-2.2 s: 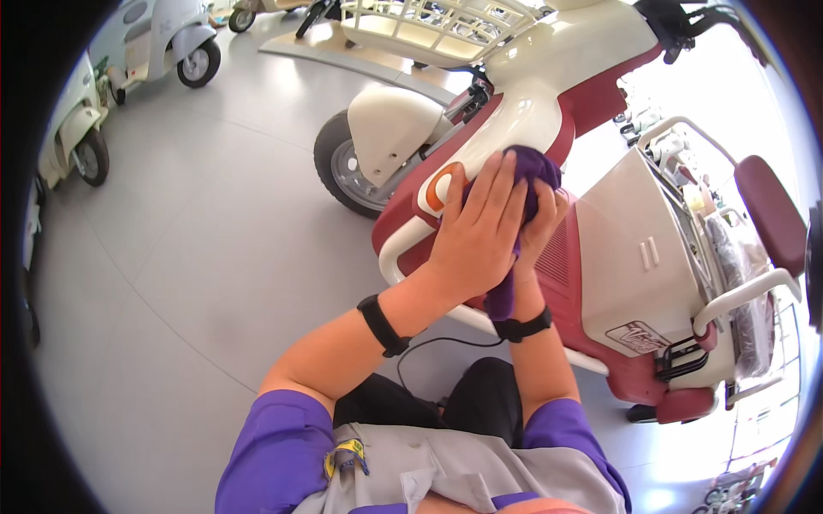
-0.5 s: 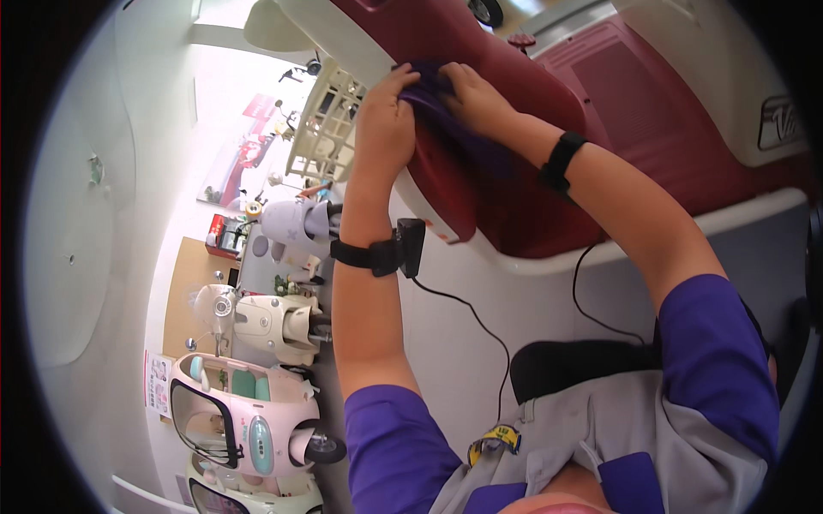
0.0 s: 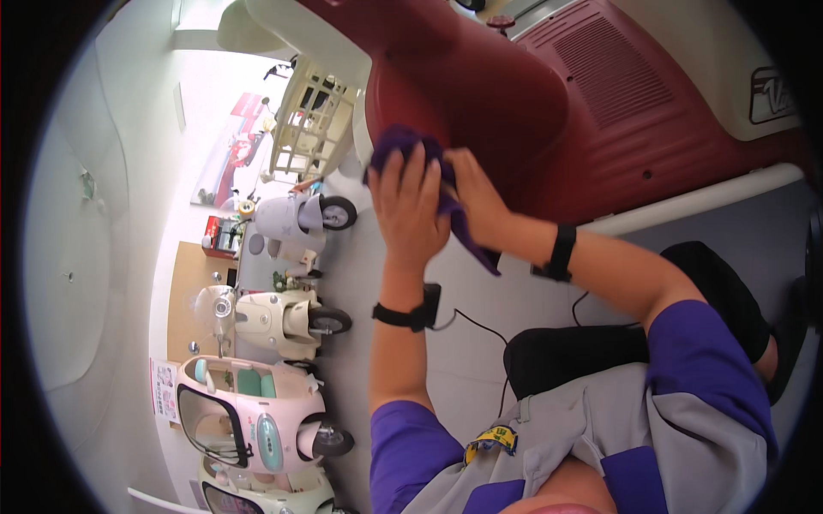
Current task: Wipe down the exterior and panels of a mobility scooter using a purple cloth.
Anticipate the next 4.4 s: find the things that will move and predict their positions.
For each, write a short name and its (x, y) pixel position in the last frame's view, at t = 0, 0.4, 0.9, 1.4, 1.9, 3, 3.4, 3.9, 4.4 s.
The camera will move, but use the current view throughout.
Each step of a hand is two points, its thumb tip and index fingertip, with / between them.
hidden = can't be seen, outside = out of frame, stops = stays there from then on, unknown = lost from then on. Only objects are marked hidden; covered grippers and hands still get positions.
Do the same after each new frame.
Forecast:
purple cloth: (431, 167) (441, 164) (478, 201) (427, 102) (423, 81) (567, 63) hidden hidden hidden
left hand: (441, 198)/(437, 166) (430, 142)/(427, 135) (473, 231)/(483, 208) (404, 106)/(389, 73) (408, 81)/(372, 46) (530, 75)/(548, 38) unknown
right hand: (442, 187)/(440, 161) (431, 175)/(442, 148) (477, 203)/(479, 190) (412, 116)/(409, 73) (420, 74)/(401, 56) (586, 68)/(570, 41) unknown

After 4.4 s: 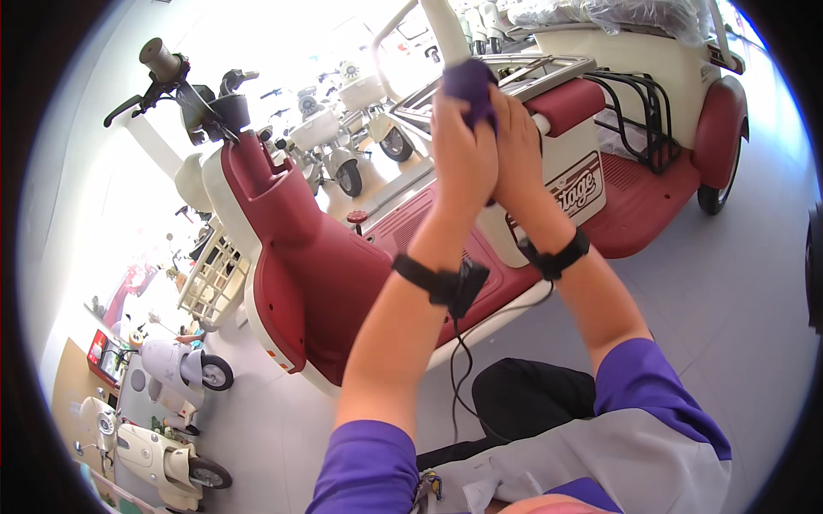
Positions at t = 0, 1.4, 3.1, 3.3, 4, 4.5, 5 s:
purple cloth: (472, 90) (455, 114) (529, 138) (529, 139) (488, 263) (507, 295) (492, 295)
left hand: (477, 116)/(464, 109) (462, 74)/(452, 63) (509, 146)/(510, 123) (518, 133)/(510, 118) (473, 264)/(473, 246) (489, 294)/(485, 270) (472, 297)/(476, 275)
right hand: (476, 131)/(493, 90) (450, 99)/(455, 92) (552, 125)/(536, 113) (558, 125)/(541, 117) (509, 265)/(487, 244) (520, 297)/(503, 279) (507, 304)/(490, 282)

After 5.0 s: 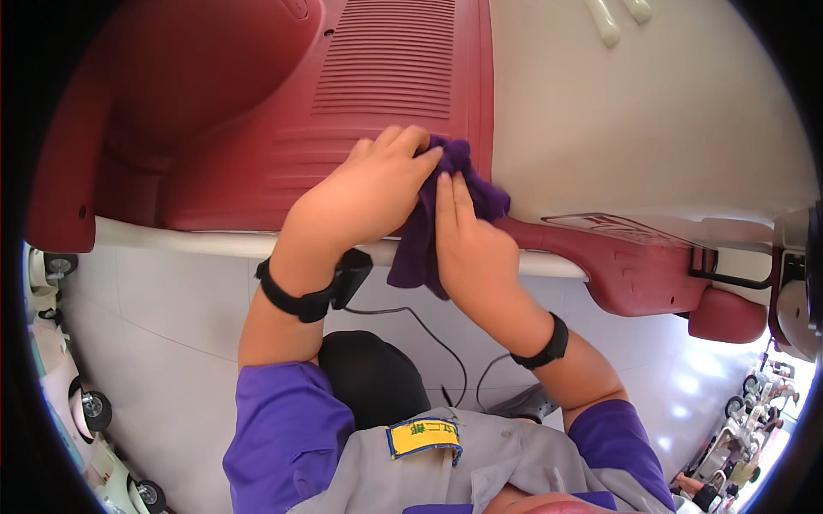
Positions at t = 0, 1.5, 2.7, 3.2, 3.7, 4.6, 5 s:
purple cloth: (437, 199) (433, 213) (432, 134) (472, 148) (459, 188) (453, 87) (449, 175)
left hand: (405, 179)/(437, 147) (416, 203)/(446, 169) (457, 102)/(462, 92) (471, 112)/(472, 95) (449, 171)/(451, 153) (442, 96)/(448, 76) (420, 182)/(426, 153)
right hand: (447, 228)/(450, 176) (445, 244)/(460, 189) (443, 136)/(462, 106) (449, 131)/(461, 107) (436, 212)/(454, 182) (442, 117)/(456, 94) (444, 213)/(446, 193)

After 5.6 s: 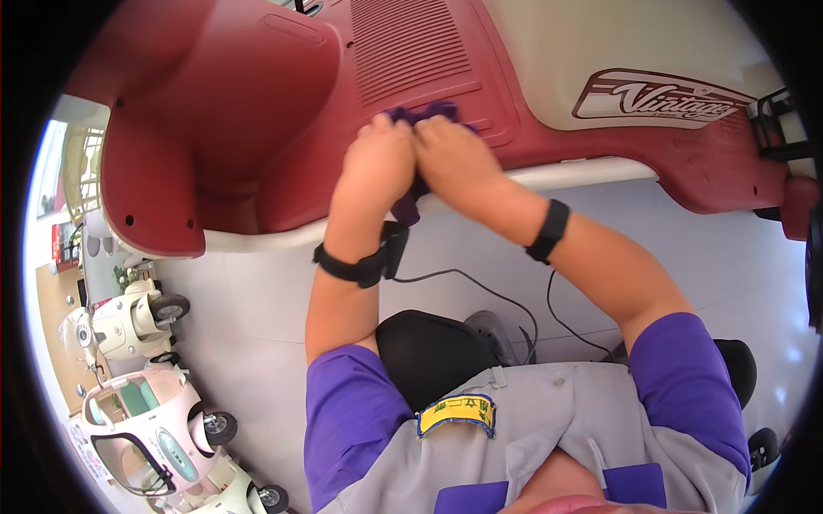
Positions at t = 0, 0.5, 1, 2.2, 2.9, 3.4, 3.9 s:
purple cloth: (417, 134) (484, 93) (518, 167) (550, 156) (551, 155) (625, 188) (621, 151)
left hand: (398, 147)/(401, 132) (479, 101)/(483, 76) (513, 139)/(518, 123) (531, 147)/(521, 132) (539, 166)/(535, 154) (593, 188)/(596, 173) (591, 157)/(600, 139)
right hand: (428, 156)/(422, 140) (488, 133)/(484, 108) (523, 179)/(520, 165) (587, 157)/(567, 140) (577, 161)/(576, 153) (636, 183)/(624, 157) (639, 159)/(636, 142)

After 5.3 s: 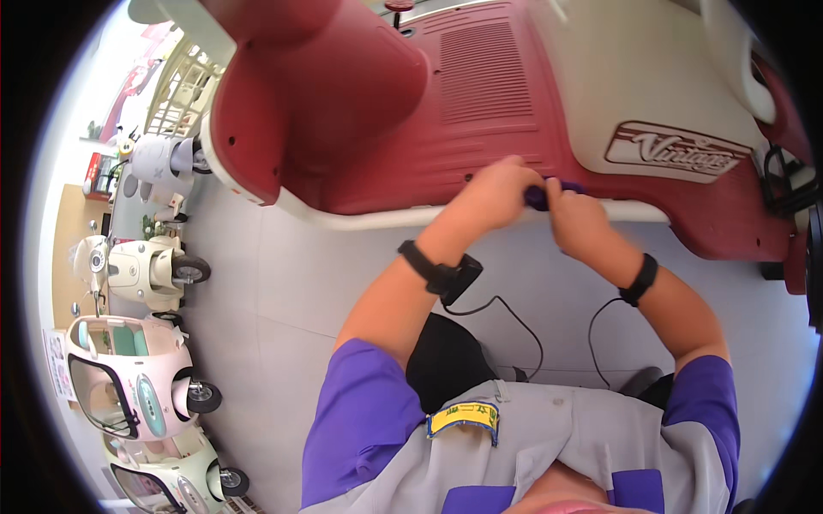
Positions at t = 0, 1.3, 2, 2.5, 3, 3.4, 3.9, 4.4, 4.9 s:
purple cloth: (540, 195) (336, 99) (408, 147) (390, 166) (563, 174) (616, 175) (748, 124) (747, 123) (725, 145)
left hand: (516, 194)/(540, 185) (358, 132)/(350, 120) (408, 172)/(410, 168) (370, 170)/(377, 157) (535, 189)/(534, 181) (611, 175)/(629, 159) (703, 154)/(732, 127) (703, 150)/(739, 132) (693, 154)/(732, 155)
right hand: (557, 213)/(557, 193) (348, 112)/(328, 103) (418, 170)/(419, 165) (402, 178)/(391, 168) (564, 206)/(558, 183) (624, 198)/(625, 179) (751, 159)/(768, 140) (760, 137)/(778, 127) (737, 150)/(738, 129)

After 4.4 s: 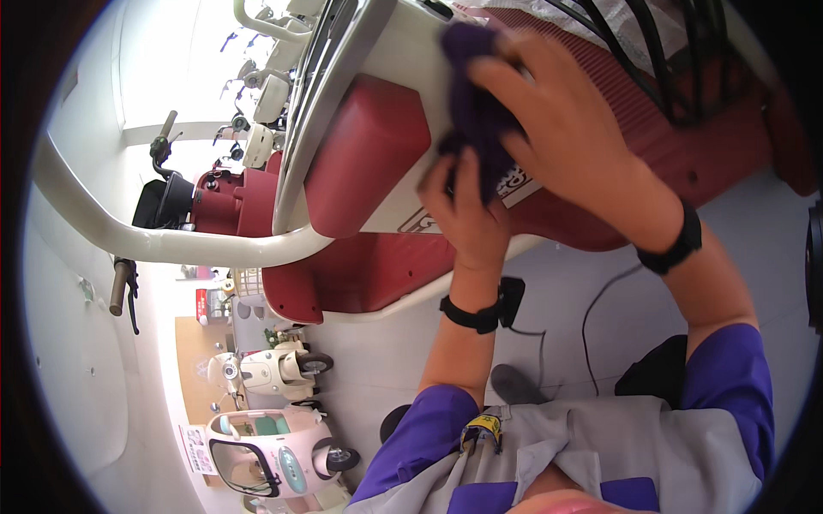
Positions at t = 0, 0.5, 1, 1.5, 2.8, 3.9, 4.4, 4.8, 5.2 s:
purple cloth: (476, 116) (530, 130) (450, 161) (432, 54) (488, 128) (615, 198) (575, 204) (640, 192) (602, 206)
left hand: (482, 181)/(473, 141) (500, 178)/(529, 142) (464, 209)/(468, 173) (471, 153)/(472, 105) (485, 192)/(481, 162) (612, 234)/(610, 207) (570, 226)/(560, 209) (631, 243)/(631, 221) (586, 231)/(585, 223)
right hand: (508, 102)/(490, 69) (555, 113)/(549, 80) (489, 162)/(455, 133) (462, 61)/(434, 14) (513, 111)/(502, 80) (628, 227)/(622, 216) (600, 229)/(575, 206) (667, 214)/(650, 202) (621, 225)/(607, 209)

